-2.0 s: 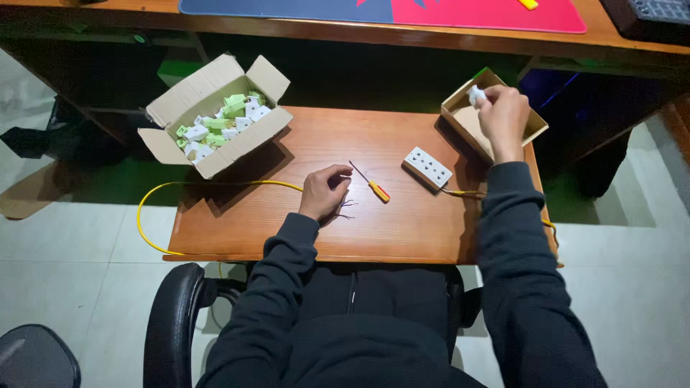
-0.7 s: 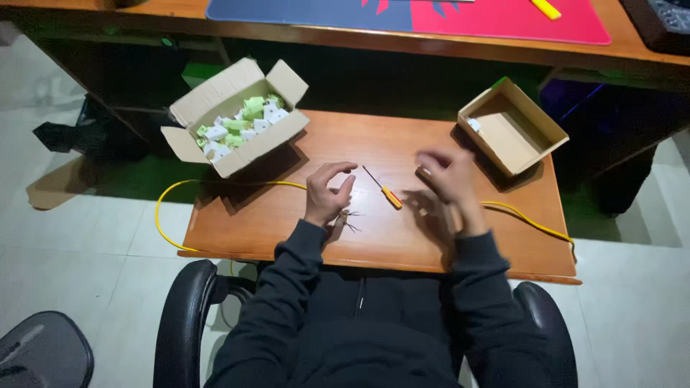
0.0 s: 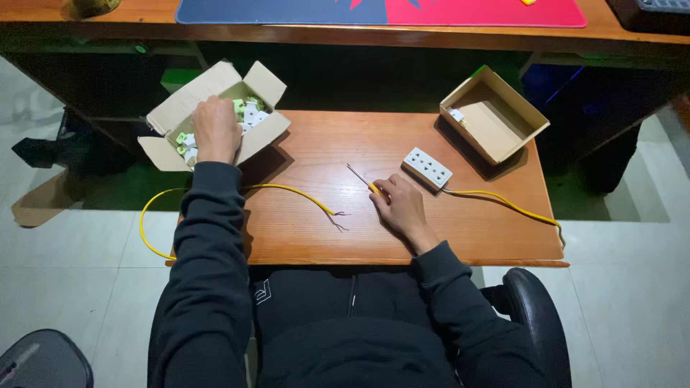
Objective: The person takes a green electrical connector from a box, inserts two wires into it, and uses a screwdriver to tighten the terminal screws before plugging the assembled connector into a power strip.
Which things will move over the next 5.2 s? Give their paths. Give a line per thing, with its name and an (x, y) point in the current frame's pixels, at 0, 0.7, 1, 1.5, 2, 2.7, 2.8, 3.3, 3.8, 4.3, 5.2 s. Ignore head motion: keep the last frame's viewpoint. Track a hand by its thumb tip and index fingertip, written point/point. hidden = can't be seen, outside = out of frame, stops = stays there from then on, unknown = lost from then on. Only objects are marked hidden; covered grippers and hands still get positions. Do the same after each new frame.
yellow-handled screwdriver: (370, 185) (379, 182) (381, 187) (383, 185) (379, 190) (395, 183) (396, 183) (386, 188) (391, 185) (383, 194) (386, 191)
green plug body: hidden (339, 172) (343, 173) (342, 168) (345, 173) (363, 175) (361, 176) (349, 173) (357, 173) stops
left hand: (228, 120)/(229, 115) (343, 181)/(339, 173) (347, 179)/(344, 174) (338, 175)/(337, 160) (347, 182)/(339, 163) (364, 189)/(357, 173) (365, 188)/(358, 169) (348, 174)/(348, 156) (358, 183)/(357, 171) (359, 184)/(356, 176) (357, 184)/(353, 180)
right hand: (370, 196)/(374, 186) (386, 181)/(383, 185) (387, 185)/(388, 190) (389, 182)/(390, 187) (383, 186)/(384, 189) (405, 177)/(399, 182) (403, 176)/(399, 181) (386, 186)/(389, 184) (392, 184)/(395, 182) (382, 196)/(382, 188) (384, 197)/(392, 183)

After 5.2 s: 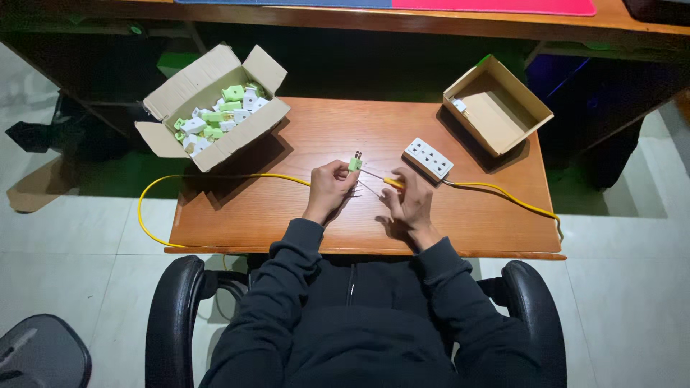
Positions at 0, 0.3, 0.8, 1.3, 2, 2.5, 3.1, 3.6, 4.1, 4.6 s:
yellow-handled screwdriver: (386, 180) (387, 180) (387, 180) (389, 178) (389, 180) (389, 180) (387, 178) (387, 180) (391, 177) (386, 164)
left hand: (357, 173)/(353, 168) (360, 174)/(355, 169) (359, 173)/(353, 169) (358, 173)/(354, 166) (358, 175)/(353, 167) (358, 174)/(353, 168) (357, 174)/(353, 167) (356, 174)/(353, 167) (358, 172)/(353, 165) (354, 169)/(350, 152)
right hand: (384, 185)/(392, 172) (390, 181)/(396, 170) (394, 179)/(396, 170) (382, 184)/(396, 167) (396, 177)/(396, 170) (387, 184)/(396, 163) (389, 182)/(394, 166) (396, 179)/(396, 165) (398, 175)/(398, 166) (386, 173)/(389, 165)

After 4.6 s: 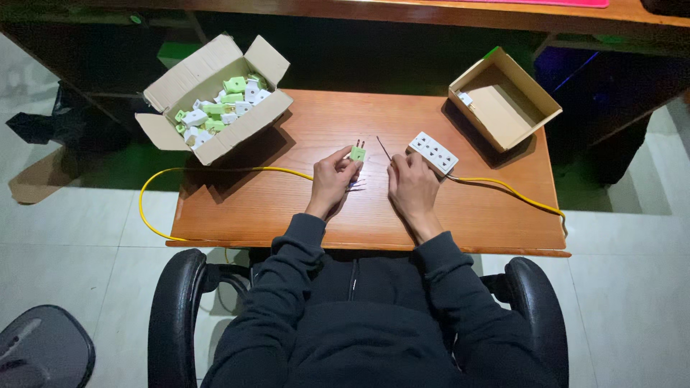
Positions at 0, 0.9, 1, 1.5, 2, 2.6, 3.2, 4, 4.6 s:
yellow-handled screwdriver: (390, 160) (372, 147) (372, 147) (372, 147) (372, 147) (372, 147) (372, 147) (372, 147) (379, 158)
left hand: (357, 164)/(353, 147) (351, 160)/(357, 143) (351, 160)/(358, 144) (351, 159)/(359, 147) (345, 155)/(354, 145) (351, 162)/(360, 152) (352, 167)/(362, 158) (360, 170)/(361, 163) (350, 161)/(347, 147)
right hand: (389, 167)/(394, 160) (356, 171)/(360, 148) (356, 172)/(360, 149) (358, 169)/(363, 146) (363, 170)/(371, 151) (370, 161)/(362, 150) (371, 165)/(365, 160) (365, 165)/(366, 167) (379, 169)/(385, 155)

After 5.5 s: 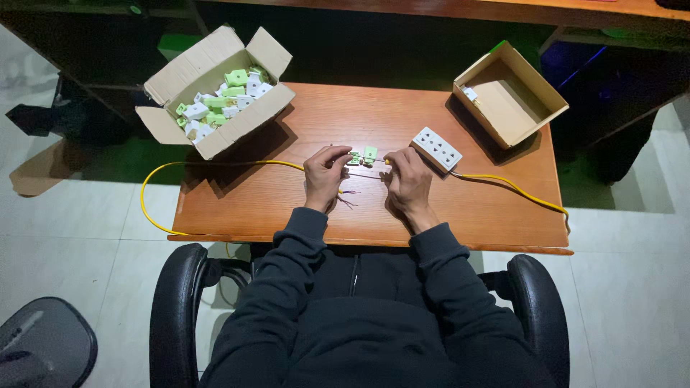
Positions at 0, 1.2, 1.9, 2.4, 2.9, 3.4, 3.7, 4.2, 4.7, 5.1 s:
yellow-handled screwdriver: (386, 161) (389, 168) (392, 160) (392, 162) (393, 161) (393, 161) (393, 162) (394, 162) (397, 161) (401, 157)
brass plug prong: (354, 154) (355, 160) (358, 160) (357, 162) (359, 162) (358, 160) (358, 161) (359, 161) (357, 157) (336, 143)
left hand: (353, 155)/(352, 148) (358, 162)/(355, 153) (360, 165)/(357, 153) (359, 166)/(349, 142) (360, 166)/(353, 150) (361, 166)/(357, 156) (360, 166)/(357, 156) (361, 167)/(358, 156) (358, 160)/(358, 152) (339, 145)/(336, 137)
right hand: (392, 161)/(384, 161) (405, 151)/(400, 143) (410, 153)/(404, 140) (403, 162)/(405, 137) (409, 152)/(400, 149) (401, 158)/(401, 141) (402, 160)/(404, 141) (406, 152)/(401, 140) (414, 152)/(411, 138) (419, 149)/(418, 138)

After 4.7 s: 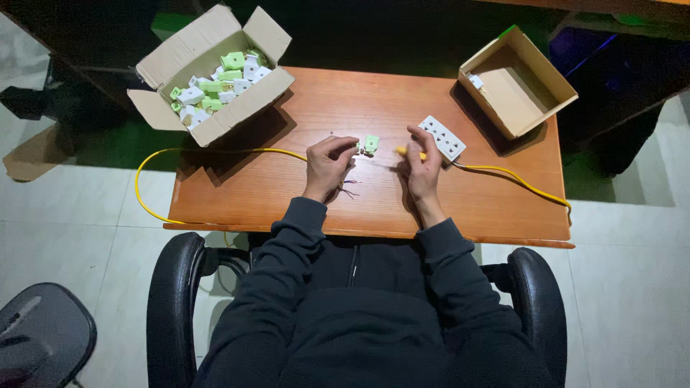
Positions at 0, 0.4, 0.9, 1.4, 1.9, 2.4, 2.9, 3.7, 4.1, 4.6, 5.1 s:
brass plug prong: (358, 145) (336, 130) hidden hidden hidden (332, 135) stops
left hand: (358, 149)/(358, 140) (339, 133)/(336, 124) (365, 157)/(362, 148) (361, 153)/(363, 150) (360, 145)/(361, 139) (360, 146)/(362, 142) (358, 151)/(363, 140) (354, 152)/(345, 121) stops
right hand: (416, 141)/(414, 126) (421, 138)/(421, 126) (421, 139)/(420, 128) (417, 139)/(414, 128) (409, 142)/(405, 135) (405, 144)/(401, 136) (398, 150)/(400, 138) (398, 154)/(403, 132) (406, 149)/(398, 132) (394, 158)/(401, 130) (402, 149)/(399, 133)

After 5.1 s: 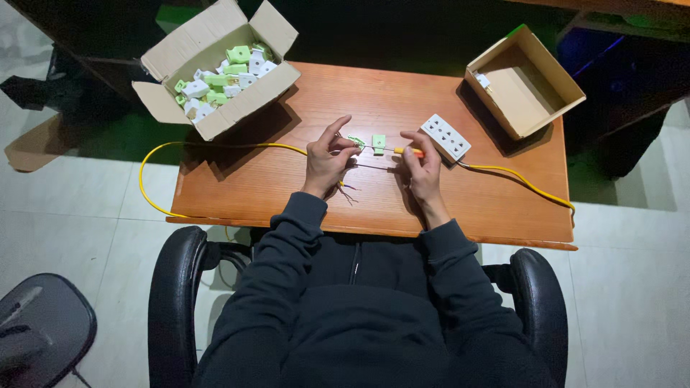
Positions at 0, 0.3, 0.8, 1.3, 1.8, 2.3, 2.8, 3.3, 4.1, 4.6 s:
yellow-handled screwdriver: (396, 150) (395, 151) (409, 134) (396, 138) stops
brass plug prong: (360, 149) (360, 148) (354, 143) (359, 149) (370, 154) (376, 152) (371, 157) stops
left hand: (359, 150)/(349, 115) (357, 149)/(347, 115) (358, 144)/(354, 129) (361, 148)/(355, 126) (374, 159)/(367, 133) (351, 184)/(350, 179) (357, 157)/(360, 151) (360, 160)/(364, 154) (363, 164)/(364, 155) (365, 164)/(366, 159)
right hand: (407, 147)/(404, 130) (407, 145)/(400, 131) (410, 141)/(412, 129) (375, 153)/(377, 143) (371, 158)/(370, 157) (380, 153)/(380, 155) (377, 163)/(379, 166) (376, 163)/(377, 164) stops

